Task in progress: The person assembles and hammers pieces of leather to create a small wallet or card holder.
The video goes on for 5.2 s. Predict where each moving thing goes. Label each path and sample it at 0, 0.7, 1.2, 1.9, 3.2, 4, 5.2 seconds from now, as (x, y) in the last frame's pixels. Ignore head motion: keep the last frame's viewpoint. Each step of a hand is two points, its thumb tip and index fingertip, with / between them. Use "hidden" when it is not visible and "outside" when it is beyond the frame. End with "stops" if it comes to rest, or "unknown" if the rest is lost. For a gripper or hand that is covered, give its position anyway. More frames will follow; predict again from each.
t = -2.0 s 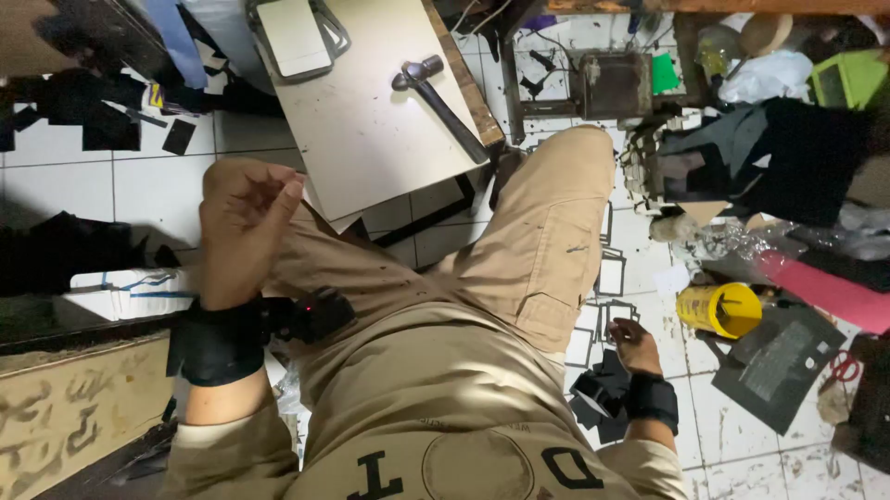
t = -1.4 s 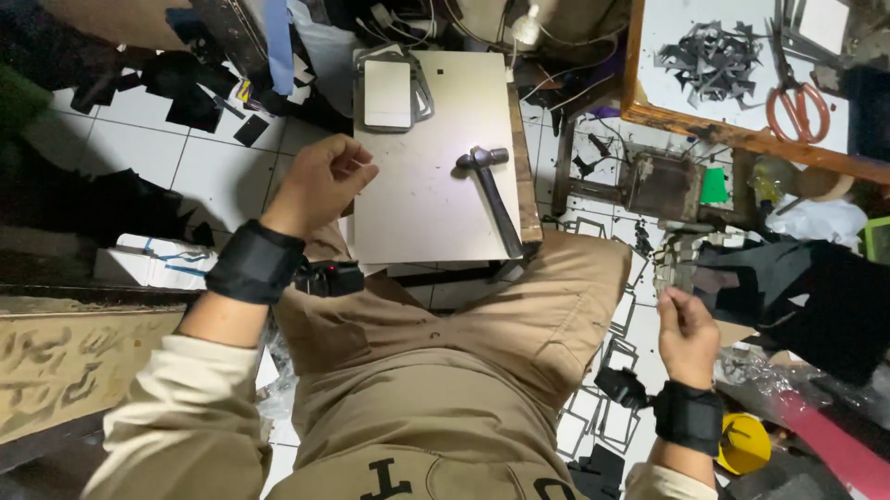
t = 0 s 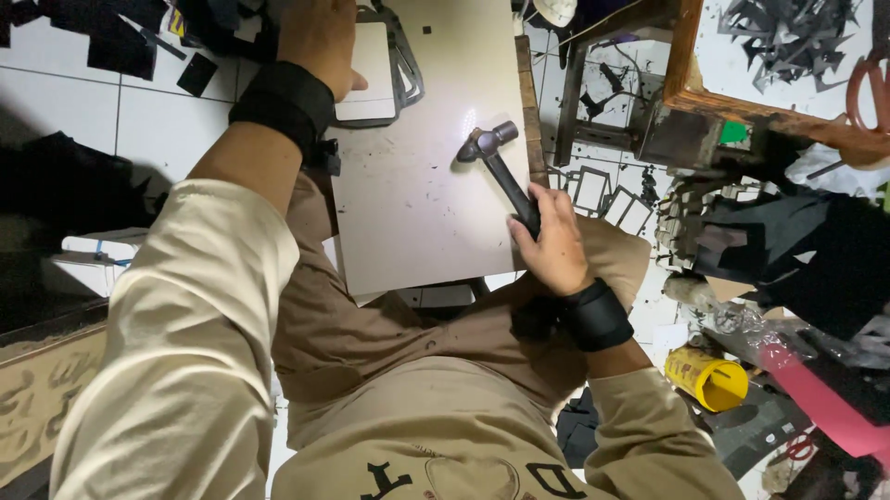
black leather piece with white card backing: (362, 69) (355, 67) (443, 244) (442, 236) (444, 235) (446, 227) (436, 240)
left hand: (365, 79)/(350, 13) (361, 55)/(356, 39) (425, 231)/(419, 218) (434, 249)/(428, 220) (431, 235)/(436, 201) (442, 248)/(434, 201) (445, 221)/(446, 214)
right hand: (514, 220)/(531, 185) (519, 265)/(538, 185) (454, 214)/(452, 197) (446, 199)/(446, 193) (468, 219)/(451, 199) (475, 234)/(461, 212) (463, 242)/(472, 217)

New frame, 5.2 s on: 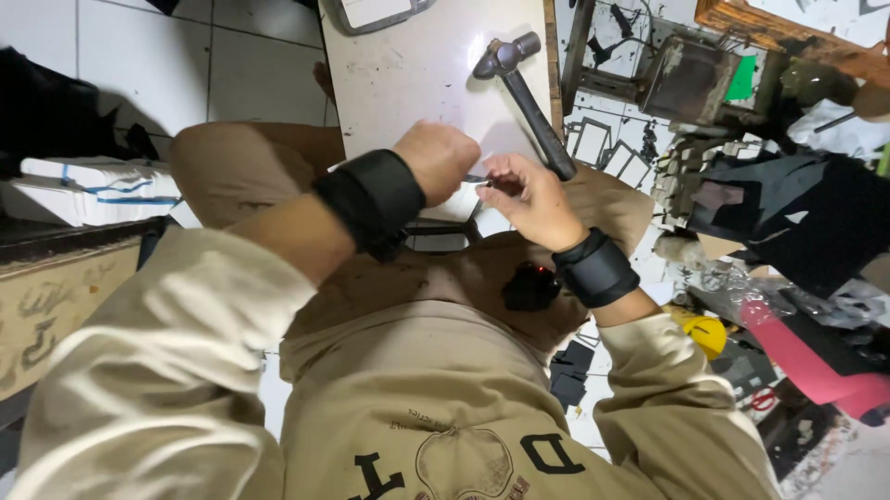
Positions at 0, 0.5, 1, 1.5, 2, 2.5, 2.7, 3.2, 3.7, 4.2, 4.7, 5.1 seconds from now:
black leather piece with white card backing: (452, 192) (453, 178) (452, 184) (454, 183) (456, 174) (460, 174) stops
left hand: (460, 173)/(461, 166) (464, 191)/(448, 145) (460, 195)/(458, 147) (456, 197)/(455, 149) (457, 182)/(466, 145) (459, 166)/(454, 140) (456, 168)/(437, 144) (453, 188)/(450, 157) (446, 171)/(452, 147) (441, 170)/(449, 151) (439, 173)/(441, 167) (440, 171)/(440, 169)
right hand: (481, 194)/(491, 169) (466, 143)/(470, 137) (477, 165)/(470, 158) (488, 164)/(477, 153) (491, 165)/(480, 149) (481, 167)/(489, 170) (473, 151)/(470, 152) (479, 155)/(462, 145) (486, 166)/(467, 149) (493, 173)/(482, 153) (467, 154)/(468, 145) (475, 152)/(477, 147)

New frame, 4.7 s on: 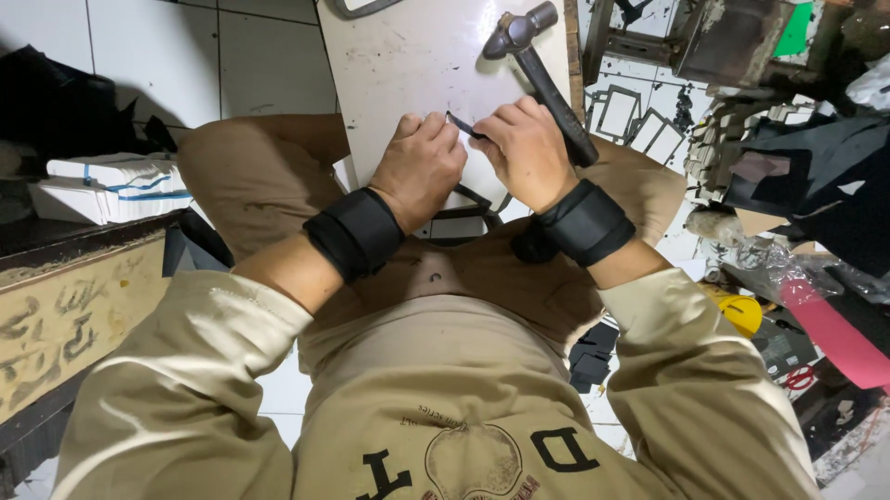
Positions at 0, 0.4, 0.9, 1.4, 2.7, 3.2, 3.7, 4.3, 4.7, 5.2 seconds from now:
left hand: (446, 164)/(448, 157) (448, 163)/(448, 159) (447, 164)/(448, 159) (445, 165)/(447, 160) (473, 135)/(468, 129) (433, 157)/(425, 140) (453, 195)/(454, 187) (465, 177)/(472, 125) (462, 172)/(476, 134) (464, 175)/(483, 141)
right hand: (475, 144)/(476, 134) (484, 140)/(486, 135) (477, 139)/(477, 133) (478, 131)/(477, 125) (487, 134)/(495, 129) (491, 127)/(497, 124) (482, 147)/(482, 128) (501, 162)/(490, 146) (504, 164)/(495, 143) (509, 165)/(506, 158)

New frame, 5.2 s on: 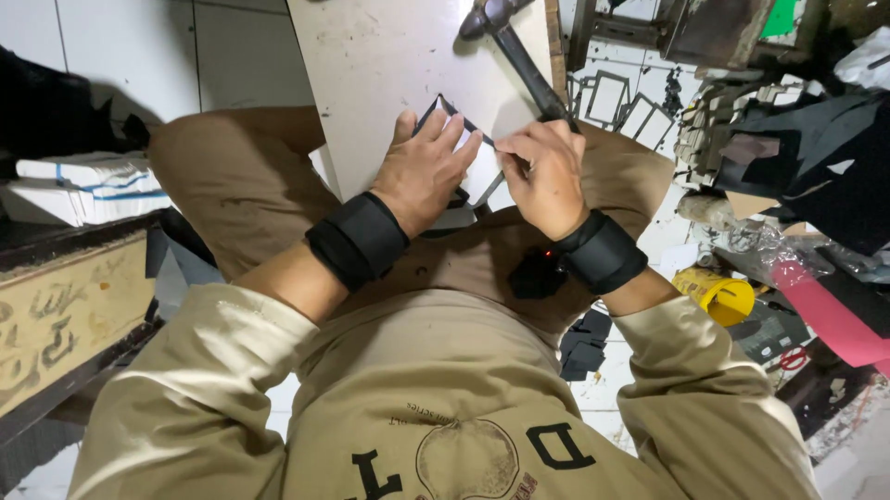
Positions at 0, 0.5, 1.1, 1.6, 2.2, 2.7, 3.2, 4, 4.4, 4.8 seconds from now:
black leather piece with white card backing: (456, 153) (454, 148) (458, 142) (444, 148) (443, 161) (437, 164) (438, 163) (469, 101) (485, 113) (484, 121)
left hand: (456, 169)/(475, 133) (456, 169)/(471, 141) (451, 145)/(468, 107) (470, 127)/(480, 120) (453, 167)/(459, 164) (451, 189)/(451, 177) (447, 192)/(449, 173) (424, 95)/(432, 87) (440, 122)/(458, 110) (451, 136)/(450, 127)
right hand: (501, 158)/(498, 150) (509, 168)/(486, 135) (498, 141)/(499, 123) (486, 135)/(490, 130) (488, 138)/(484, 132) (493, 145)/(482, 139) (509, 163)/(476, 142) (498, 121)/(502, 87) (511, 121)/(513, 105) (512, 125)/(516, 107)

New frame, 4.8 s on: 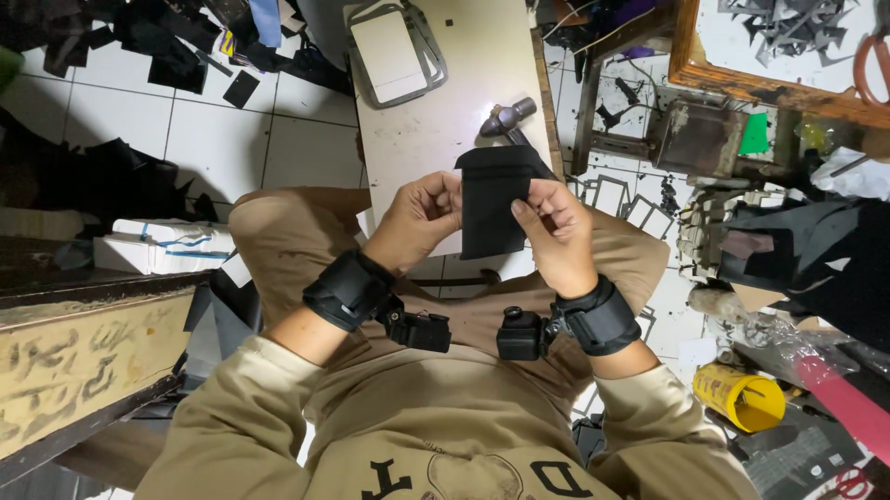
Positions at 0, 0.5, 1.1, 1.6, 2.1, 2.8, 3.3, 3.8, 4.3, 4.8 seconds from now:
black leather piece with white card backing: (495, 201) (484, 201) (472, 227) (466, 235) (469, 233) (458, 225) (447, 207) stops
left hand: (468, 211)/(468, 204) (464, 227)/(464, 207) (407, 225)/(408, 222) (468, 238)/(469, 218) (471, 251)/(474, 205) (469, 238)/(474, 208) (460, 234)/(472, 206) (458, 234)/(470, 208) (472, 228)/(471, 206) (473, 235)/(473, 226)
right hand: (518, 205)/(521, 192) (510, 204)/(510, 188) (498, 203)/(495, 195) (494, 208)/(485, 200) (500, 224)/(486, 210) (494, 226)/(489, 218) (495, 239)/(481, 227) (489, 233)/(487, 230) stops

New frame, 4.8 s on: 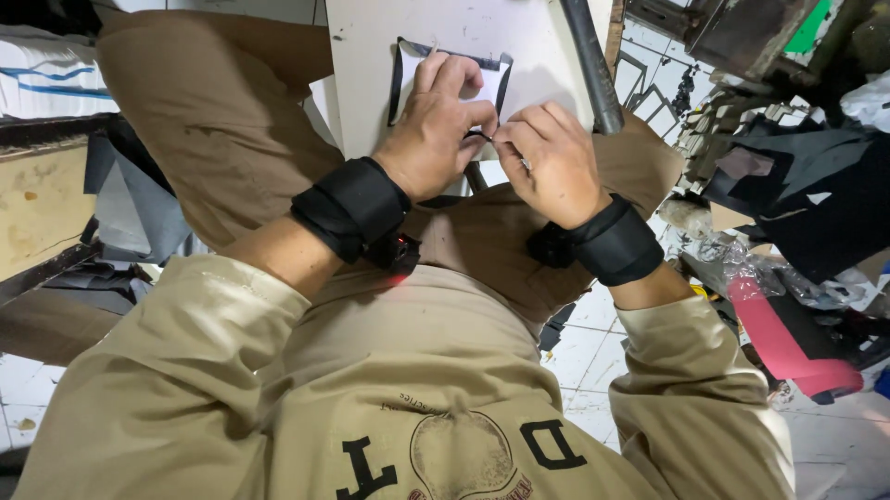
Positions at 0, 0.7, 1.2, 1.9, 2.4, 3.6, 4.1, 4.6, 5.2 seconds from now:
black leather piece with white card backing: (449, 92) (447, 93) (449, 86) (453, 86) (455, 83) (449, 73) (450, 75) (448, 79) (460, 76)
black-handled ball-peen hammer: (587, 49) (587, 49) (587, 49) (587, 49) (587, 49) (587, 49) (587, 49) (582, 68) (521, 171)
left hand: (478, 145)/(483, 134) (479, 140)/(477, 117) (466, 144)/(466, 127) (460, 125)/(469, 113) (469, 145)/(464, 121) (465, 142)/(467, 112) (472, 136)/(472, 101) (464, 136)/(452, 119) (446, 109)/(456, 110)
right hand: (498, 145)/(501, 141) (495, 145)/(499, 140) (485, 150)/(484, 144) (489, 144)/(492, 136) (487, 149)/(485, 143) (488, 141)/(483, 134) (489, 126)/(506, 62) (573, 87)/(586, 72) (513, 185)/(538, 173)

